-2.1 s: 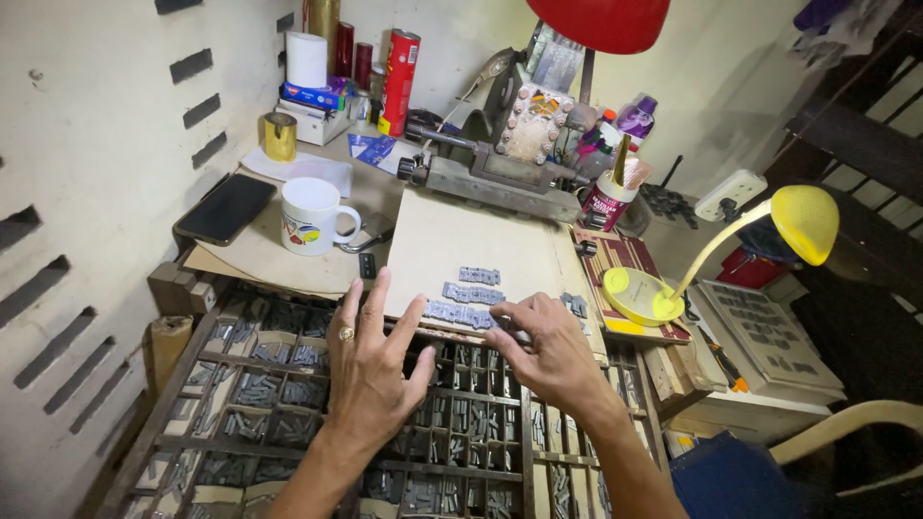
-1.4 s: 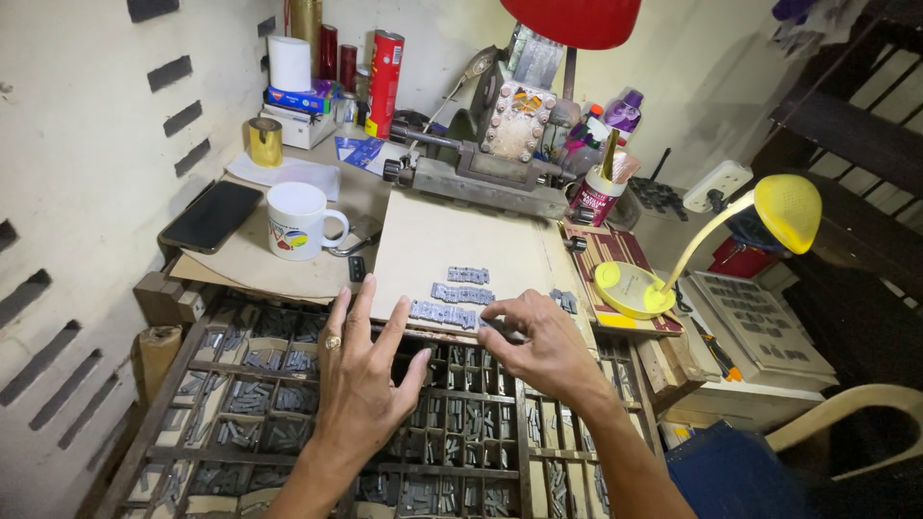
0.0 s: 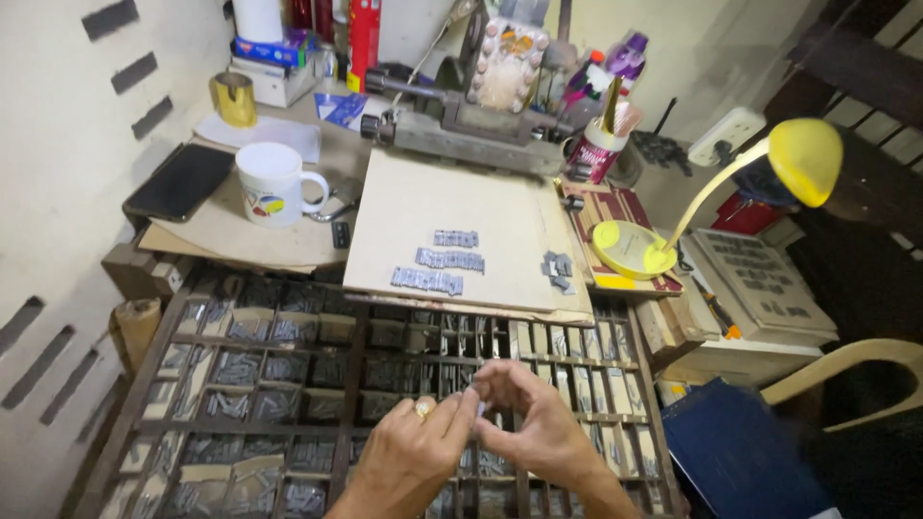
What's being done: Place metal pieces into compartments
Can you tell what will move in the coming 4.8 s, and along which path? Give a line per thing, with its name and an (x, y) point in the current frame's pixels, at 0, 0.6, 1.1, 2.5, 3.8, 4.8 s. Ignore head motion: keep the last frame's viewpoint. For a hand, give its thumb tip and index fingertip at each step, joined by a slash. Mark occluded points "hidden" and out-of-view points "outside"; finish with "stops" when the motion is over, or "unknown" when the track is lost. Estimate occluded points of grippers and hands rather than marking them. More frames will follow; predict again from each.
short row of metal type pieces: (479, 408) (451, 463) (451, 473) (391, 478) (445, 489) outside
left hand: (463, 421)/(471, 391) (456, 475)/(461, 448) (455, 483)/(462, 462) (397, 486)/(405, 478) (446, 501)/(455, 475) outside
right hand: (473, 423)/(471, 383) (469, 474)/(464, 449) (468, 474)/(465, 467) (535, 482)/(558, 449) (457, 495)/(453, 480) (373, 450)/(373, 429)

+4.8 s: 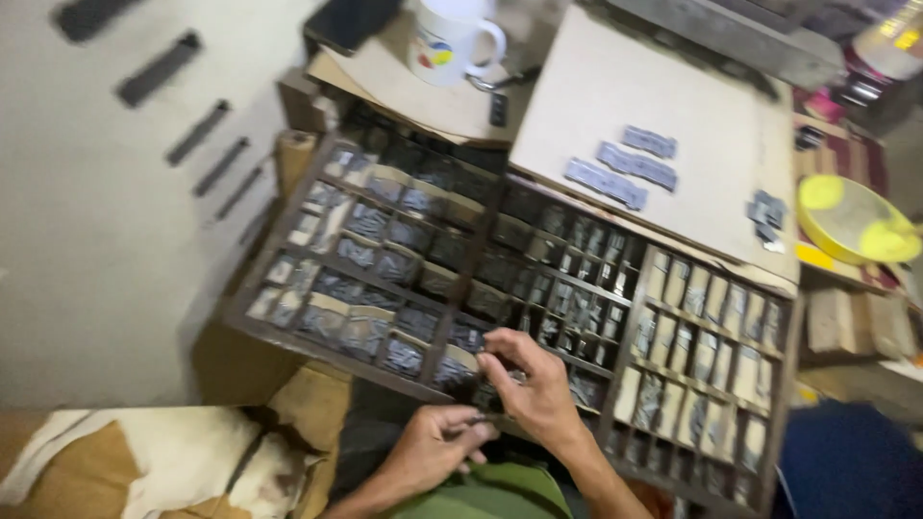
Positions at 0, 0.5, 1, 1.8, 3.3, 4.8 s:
short row of metal type pieces: (473, 421) (483, 413) (478, 411) (515, 402) (475, 387) (479, 393)
left hand: (492, 430)/(497, 433) (490, 421)/(500, 410) (485, 421)/(496, 417) (519, 409)/(531, 398) (499, 396)/(498, 387) (498, 396)/(502, 390)
right hand: (481, 360)/(485, 340) (554, 411)/(577, 379) (546, 417)/(557, 402) (604, 350)/(592, 346) (763, 398)/(760, 393) (751, 448)/(751, 434)

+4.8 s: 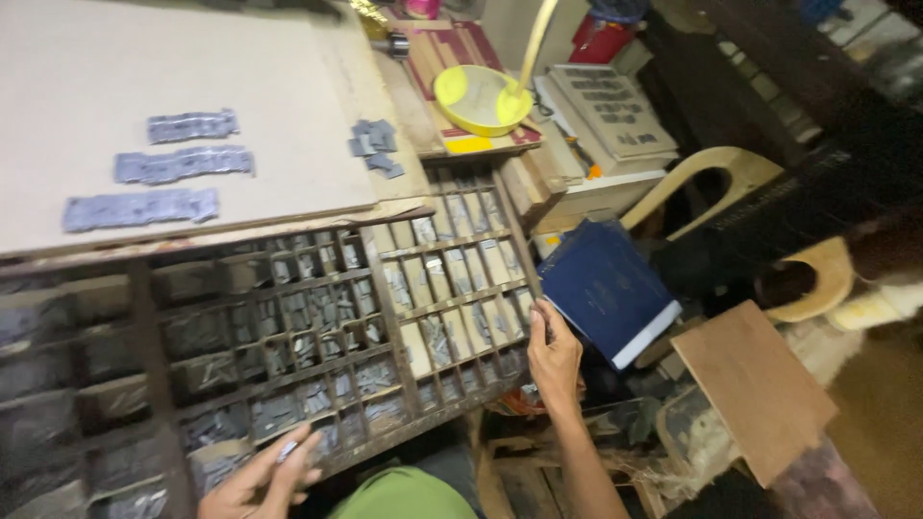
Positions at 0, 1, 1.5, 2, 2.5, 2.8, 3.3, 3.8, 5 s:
short row of metal type pieces: (287, 451) (348, 441) (294, 445) (290, 450) (290, 450) (299, 447) (311, 443) (328, 441) (248, 496)
left hand: (307, 440)/(315, 427) (346, 459)/(356, 426) (310, 448)/(315, 422) (304, 448)/(311, 424) (303, 449)/(310, 425) (312, 443)/(325, 427) (319, 445)/(335, 414) (334, 447)/(345, 414) (252, 498)/(264, 467)
right hand: (537, 315)/(534, 303) (358, 439)/(356, 439) (511, 275)/(507, 271) (483, 328)/(494, 300) (476, 347)/(489, 318) (447, 329)/(440, 325) (377, 311)/(373, 301) (333, 451)/(321, 431) (42, 481)/(46, 452)

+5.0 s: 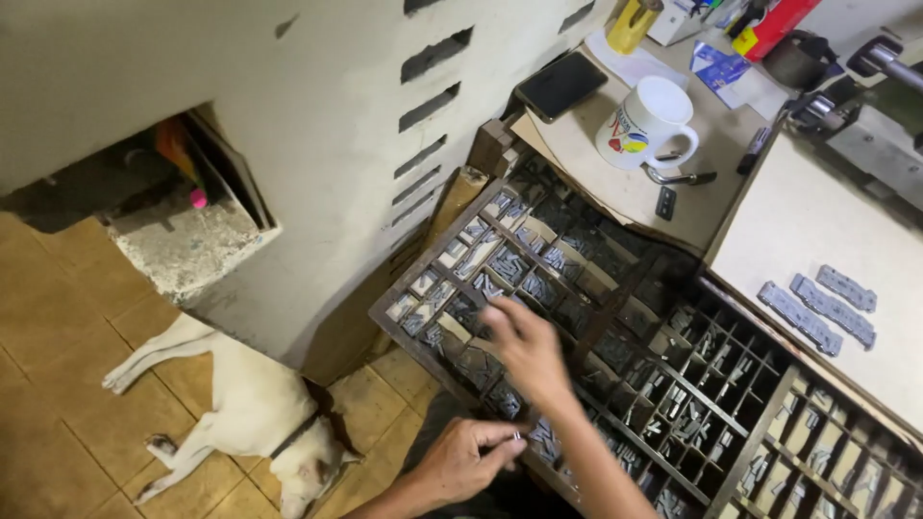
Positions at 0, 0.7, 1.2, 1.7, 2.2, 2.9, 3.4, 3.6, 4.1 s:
short row of metal type pieces: (515, 435) (569, 457) (564, 462) (527, 391) hidden hidden hidden hidden hidden
left hand: (523, 442)/(532, 431) (566, 464)/(584, 445) (561, 469)/(575, 449) (534, 402)/(545, 373) (551, 395)/(555, 373) (542, 399)/(548, 370) (540, 398)/(547, 376) (540, 402)/(546, 379) (537, 409)/(543, 383)
right hand: (486, 315)/(484, 300) (578, 470)/(576, 448) (578, 472)/(570, 463) (732, 419)/(732, 415) outside outside (727, 416)/(727, 402) (730, 401)/(722, 403) (728, 404)/(721, 431)

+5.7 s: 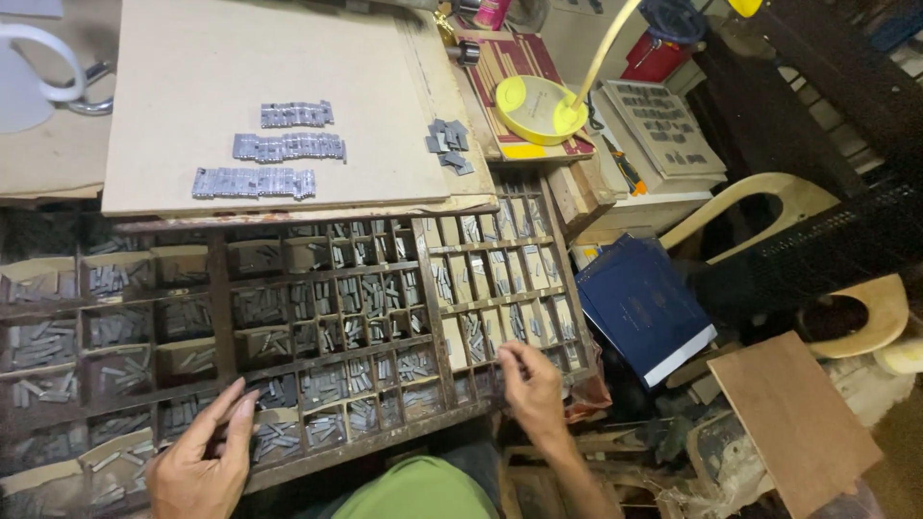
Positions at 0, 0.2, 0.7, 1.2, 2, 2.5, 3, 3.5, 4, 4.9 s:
short row of metal type pieces: (294, 183) (294, 183) (294, 183) (322, 188) (351, 197) (354, 201) (352, 214) (345, 284) (347, 418) (344, 424)
left hand: (248, 403)/(239, 382) (245, 400)/(234, 379) (279, 376)/(278, 352) (287, 381)/(284, 359) (294, 388)/(293, 359) (295, 364)/(291, 329) (361, 278)/(341, 223) (329, 314)/(353, 268) (363, 417)/(370, 388) (358, 431)/(367, 412)
right hand: (500, 358)/(493, 351) (519, 326)/(514, 307) (398, 228)/(390, 207) (328, 204)/(326, 187) (359, 204)/(351, 179) (353, 214)/(348, 181) (359, 223)/(349, 191) (356, 304)/(335, 275) (374, 418)/(365, 397) (398, 409)/(394, 406)

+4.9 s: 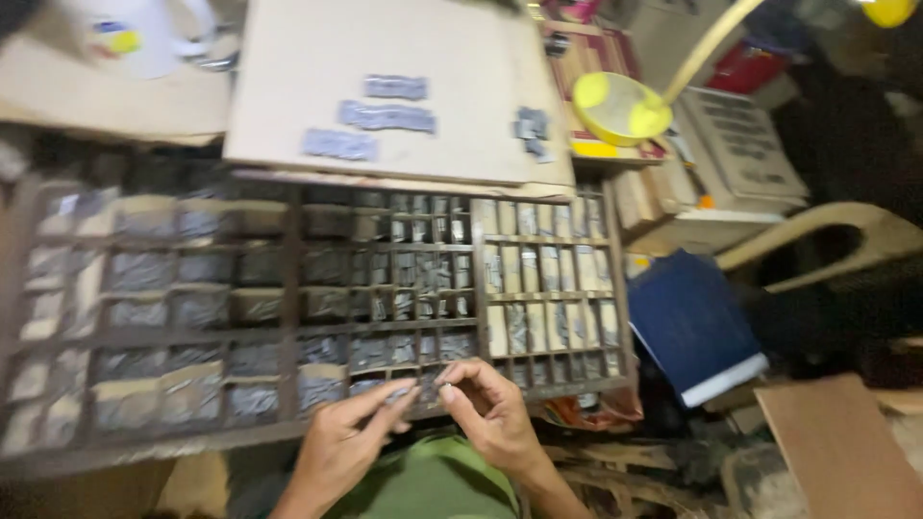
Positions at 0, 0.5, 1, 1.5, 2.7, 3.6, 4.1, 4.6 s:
short row of metal type pieces: (399, 394) (365, 386) (405, 397) (404, 406) (349, 406) (353, 407) (347, 412) (346, 415)
left hand: (406, 403)/(415, 386) (377, 394)/(384, 381) (403, 407)/(416, 383) (407, 414)/(415, 385) (368, 404)/(370, 383) (369, 406)/(370, 390) (363, 411)/(369, 395) (366, 420)/(370, 400)
right hand: (448, 388)/(444, 384) (526, 333)/(532, 315) (428, 404)/(418, 385) (413, 413)/(409, 394) (603, 337)/(598, 332) (585, 328)/(585, 314) (604, 314)/(595, 311) (573, 357)/(573, 348)

